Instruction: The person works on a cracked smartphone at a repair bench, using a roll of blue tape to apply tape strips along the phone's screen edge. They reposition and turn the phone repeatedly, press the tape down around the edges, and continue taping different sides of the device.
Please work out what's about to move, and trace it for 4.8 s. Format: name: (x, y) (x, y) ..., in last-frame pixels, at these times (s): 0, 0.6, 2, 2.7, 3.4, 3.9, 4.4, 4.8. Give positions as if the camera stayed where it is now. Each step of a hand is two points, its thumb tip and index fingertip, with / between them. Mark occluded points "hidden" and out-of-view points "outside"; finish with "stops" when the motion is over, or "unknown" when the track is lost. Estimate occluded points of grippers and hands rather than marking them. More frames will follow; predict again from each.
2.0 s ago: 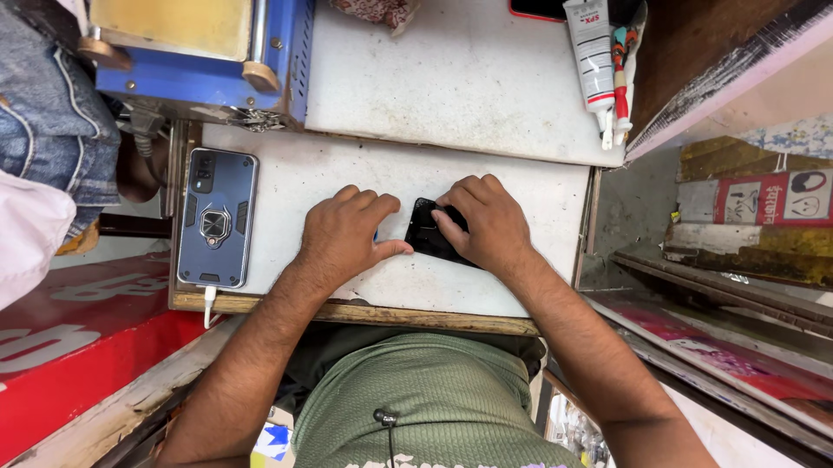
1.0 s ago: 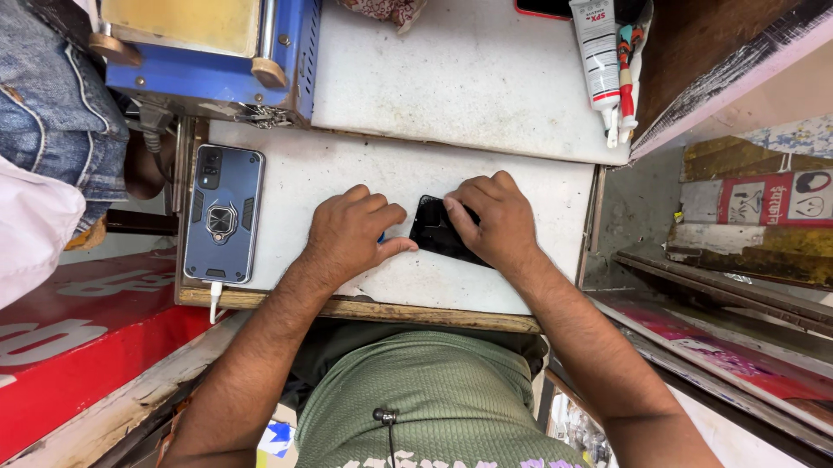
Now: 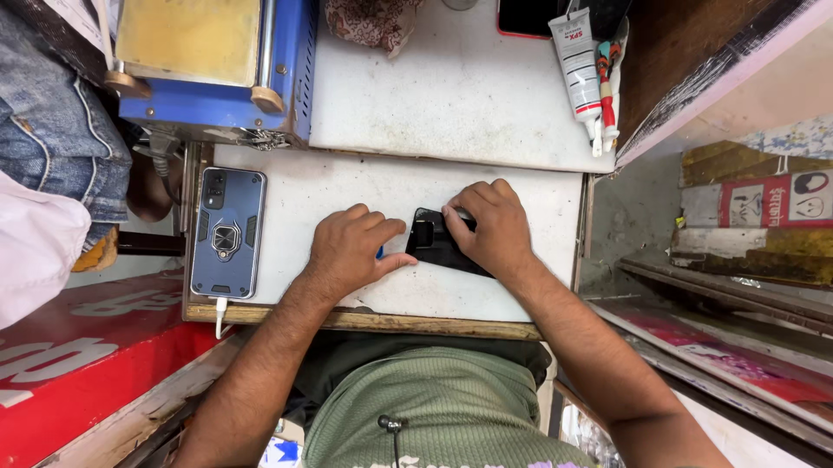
cracked black smartphone screen: (450, 244) (421, 228) (413, 179) (423, 204) (416, 205) (420, 198) stops
small blue spool (tape or wire roll): (379, 252) (351, 240) (338, 201) hidden hidden (300, 215) (335, 243) (348, 253)
left hand: (411, 276)/(398, 235) (385, 251)/(374, 211) (368, 196)/(353, 189) (396, 231)/(396, 162) (378, 231)/(378, 157) (311, 229)/(292, 191) (332, 243)/(338, 230) (348, 256)/(341, 228)
right hand: (443, 214)/(450, 213) (423, 196)/(434, 200) (416, 144)/(428, 150) (430, 174)/(438, 173) (613, 204)/(590, 186) (730, 210)/(731, 182) (626, 201)/(627, 188) (568, 196)/(573, 181)

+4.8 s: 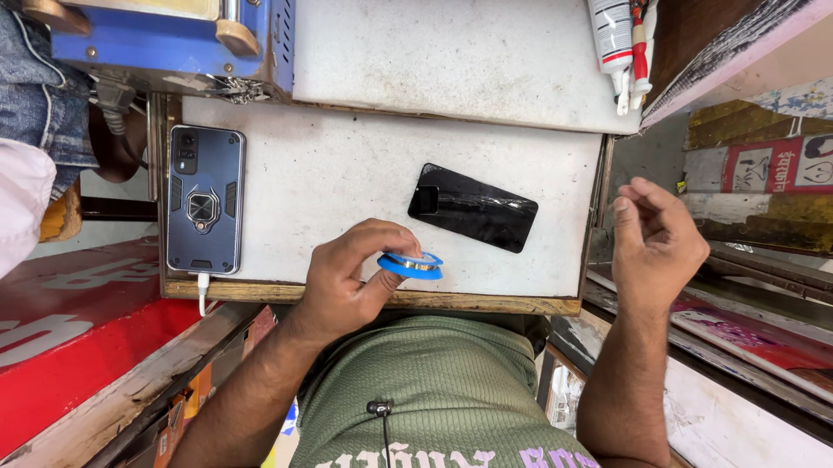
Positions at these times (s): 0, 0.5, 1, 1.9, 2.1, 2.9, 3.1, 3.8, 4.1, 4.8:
small blue spool (tape or wire roll): (411, 265) (407, 247) (407, 225) (512, 230) (510, 224) (453, 248) (450, 258) (451, 261) (449, 266) (449, 269)
left hand: (408, 266)/(406, 241) (396, 248)/(403, 220) (384, 215)/(402, 201) (434, 257)/(422, 250) (452, 255)/(454, 230) (443, 253)/(443, 233) (439, 256)/(444, 241) (442, 267)/(446, 251) (440, 271)/(444, 255) (439, 276)/(442, 258)
right hand: (619, 198)/(628, 185) (456, 268)/(457, 243) (439, 255)/(452, 227) (525, 231)/(514, 211) (517, 228)/(501, 210) (491, 252)/(506, 235) (482, 265)/(502, 245) (479, 265)/(483, 260) (478, 263)/(487, 259) (478, 275)/(488, 271)

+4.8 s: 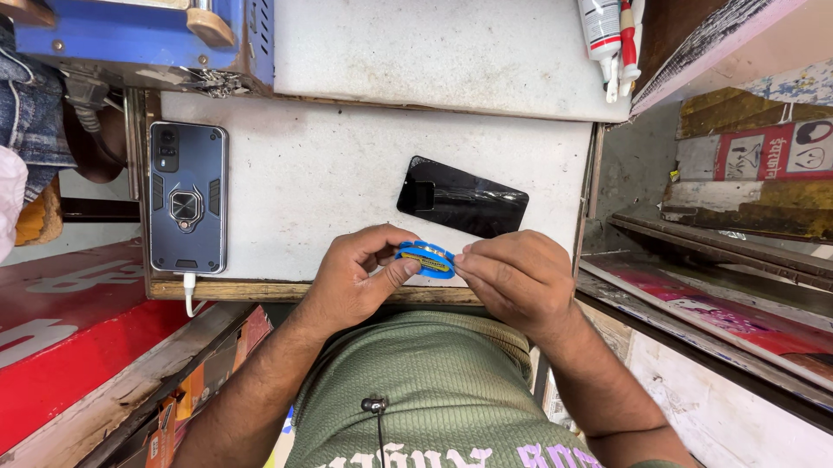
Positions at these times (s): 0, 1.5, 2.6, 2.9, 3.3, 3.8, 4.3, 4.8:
right hand: (454, 265)/(462, 261) (464, 272)/(460, 267) (472, 266)/(468, 266) (465, 270)/(457, 261) (470, 264)/(469, 263) (508, 256)/(508, 257) (466, 253)/(454, 236) (455, 257)/(446, 245)

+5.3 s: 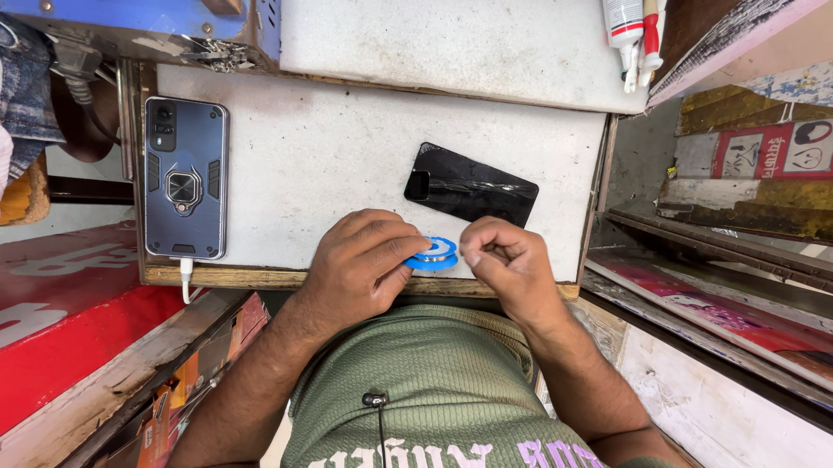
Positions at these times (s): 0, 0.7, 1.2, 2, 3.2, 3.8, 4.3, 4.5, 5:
small blue spool (tape or wire roll): (429, 254) (423, 243) (412, 255) (414, 247) (424, 257) (419, 246) (423, 257) (420, 254) (391, 245)
left hand: (413, 265)/(425, 245) (407, 259)/(418, 237) (400, 257)/(406, 240) (405, 254)/(408, 234) (416, 262)/(417, 242) (406, 258)/(415, 238) (413, 266)/(426, 247) (415, 262)/(428, 243) (395, 250)/(407, 224)
right hand: (469, 256)/(469, 256) (494, 236)/(474, 221) (449, 262)/(462, 252) (466, 242)/(467, 240) (469, 254)/(472, 254) (521, 243)/(518, 238) (463, 243)/(464, 244) (469, 255)/(469, 260) (601, 216)/(608, 217)

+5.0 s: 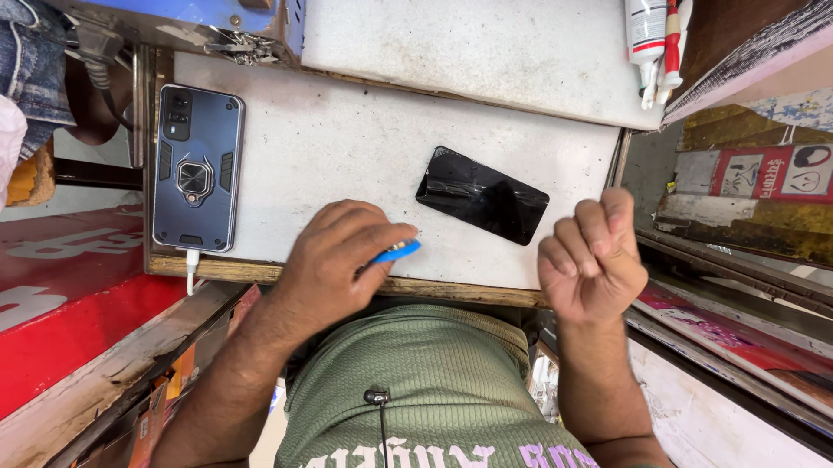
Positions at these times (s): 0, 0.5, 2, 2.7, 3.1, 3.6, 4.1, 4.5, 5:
small blue spool (tape or wire roll): (394, 252) (348, 227) (392, 195) (361, 204) hidden hidden hidden hidden hidden
left hand: (398, 256)/(412, 232) (348, 223)/(370, 216) (401, 198)/(414, 177) (367, 202)/(383, 181) (397, 162)/(402, 139) (400, 172)/(422, 154) (427, 224)/(426, 155) (425, 224)/(422, 153) (424, 223)/(419, 153)
right hand: (608, 236)/(614, 238) (498, 260)/(486, 271) (471, 221)/(486, 218) (598, 139)/(568, 159) (524, 126)/(502, 145) (449, 154)/(471, 152) (454, 150)/(481, 158) stops

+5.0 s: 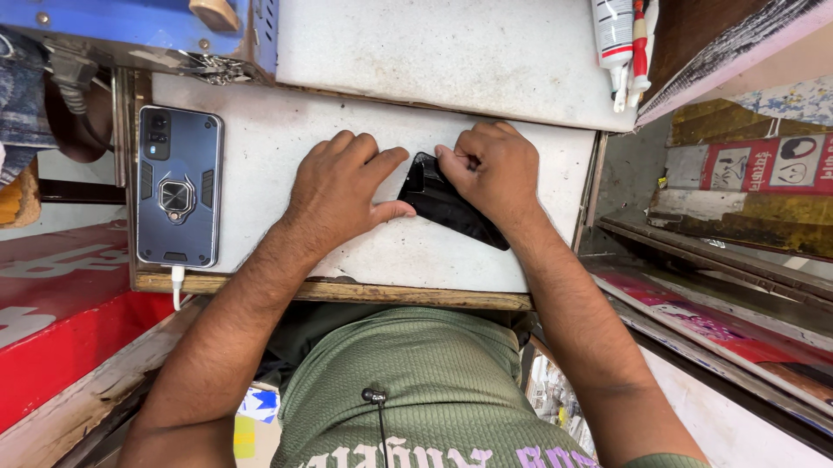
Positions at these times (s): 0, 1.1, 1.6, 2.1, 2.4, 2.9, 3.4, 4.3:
left hand: (409, 223)/(401, 155) (409, 218)/(397, 163) (410, 216)/(389, 182) (408, 215)/(386, 185) (414, 212)/(405, 155) (411, 214)/(390, 187) (413, 213)/(402, 172) (414, 211)/(401, 176)
right hand: (439, 152)/(463, 163) (449, 151)/(471, 170) (447, 154)/(470, 172) (446, 154)/(468, 172) (465, 157)/(476, 179) (452, 157)/(477, 179) (466, 160)/(482, 184) (467, 159)/(481, 181)

